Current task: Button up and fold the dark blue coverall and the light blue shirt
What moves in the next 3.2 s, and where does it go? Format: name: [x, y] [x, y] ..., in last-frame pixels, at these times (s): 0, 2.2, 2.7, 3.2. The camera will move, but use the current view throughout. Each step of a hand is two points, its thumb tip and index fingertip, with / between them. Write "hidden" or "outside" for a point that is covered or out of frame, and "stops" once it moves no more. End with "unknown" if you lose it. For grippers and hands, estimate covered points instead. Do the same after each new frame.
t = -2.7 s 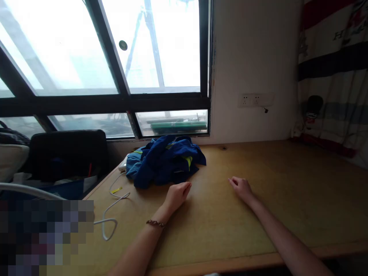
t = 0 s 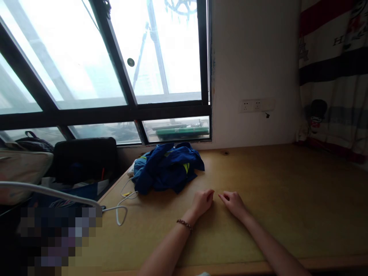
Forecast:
dark blue coverall with reflective stripes: [167, 168] hidden hidden [239, 203]

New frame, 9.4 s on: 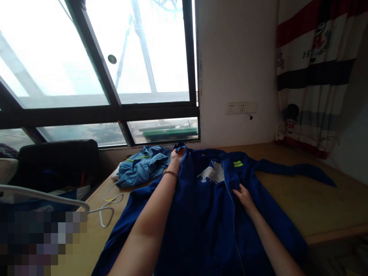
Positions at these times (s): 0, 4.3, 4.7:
dark blue coverall with reflective stripes: [210, 209] [201, 221] [204, 218]
right hand: [232, 188]/[232, 183] [225, 178]/[226, 178] [199, 186]/[199, 179]

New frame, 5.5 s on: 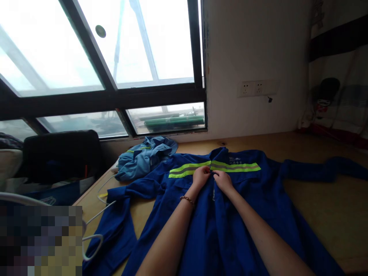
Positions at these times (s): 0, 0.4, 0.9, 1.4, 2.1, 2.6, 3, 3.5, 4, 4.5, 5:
left hand: [209, 173]/[211, 170] [212, 172]/[211, 170] [210, 171]/[210, 169] [211, 171]/[210, 170] [213, 171]/[210, 171] [210, 172]/[207, 171] [209, 172]/[205, 169] [210, 171]/[206, 169] [208, 163]/[207, 161] [211, 176]/[214, 172] [212, 183]/[208, 184]
right hand: [215, 175]/[211, 172] [219, 171]/[214, 167] [217, 170]/[215, 170] [215, 171]/[213, 168] [213, 175]/[213, 174] [212, 177]/[213, 171] [211, 177]/[209, 168] [212, 175]/[213, 167] [212, 190]/[209, 185] [220, 183]/[216, 175] [220, 185]/[214, 179]

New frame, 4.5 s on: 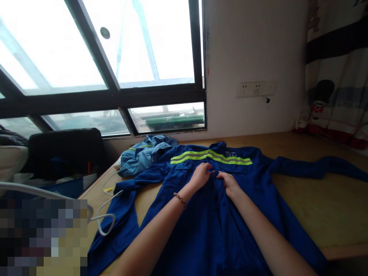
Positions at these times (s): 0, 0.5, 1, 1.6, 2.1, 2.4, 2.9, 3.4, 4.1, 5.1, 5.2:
left hand: [209, 172]/[212, 169] [210, 178]/[207, 179] [208, 176]/[206, 177] [209, 177]/[208, 178] [208, 177]/[204, 176] [208, 177]/[203, 175] [210, 182]/[205, 175] [209, 178]/[209, 174] [208, 177]/[207, 166] [210, 186]/[207, 185] [210, 186]/[207, 185]
right hand: [218, 178]/[214, 172] [218, 180]/[212, 175] [216, 180]/[211, 174] [211, 177]/[211, 176] [209, 181]/[209, 178] [208, 181]/[210, 178] [209, 174]/[212, 179] [209, 185]/[211, 180] [217, 185]/[213, 179] [213, 183]/[210, 185] [214, 182]/[210, 185]

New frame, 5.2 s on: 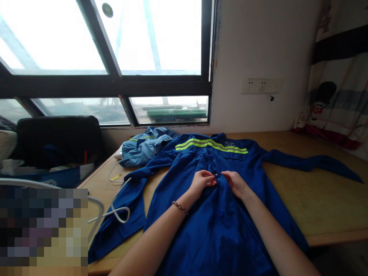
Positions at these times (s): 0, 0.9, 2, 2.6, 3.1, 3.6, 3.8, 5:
left hand: [217, 177]/[213, 176] [216, 173]/[213, 176] [214, 177]/[209, 171] [211, 162]/[212, 159] [221, 189]/[220, 184] [218, 192]/[217, 186] [219, 191]/[216, 189] [218, 181]/[212, 180]
right hand: [221, 173]/[217, 176] [216, 178]/[217, 177] [213, 181]/[212, 173] [219, 186]/[219, 180] unknown

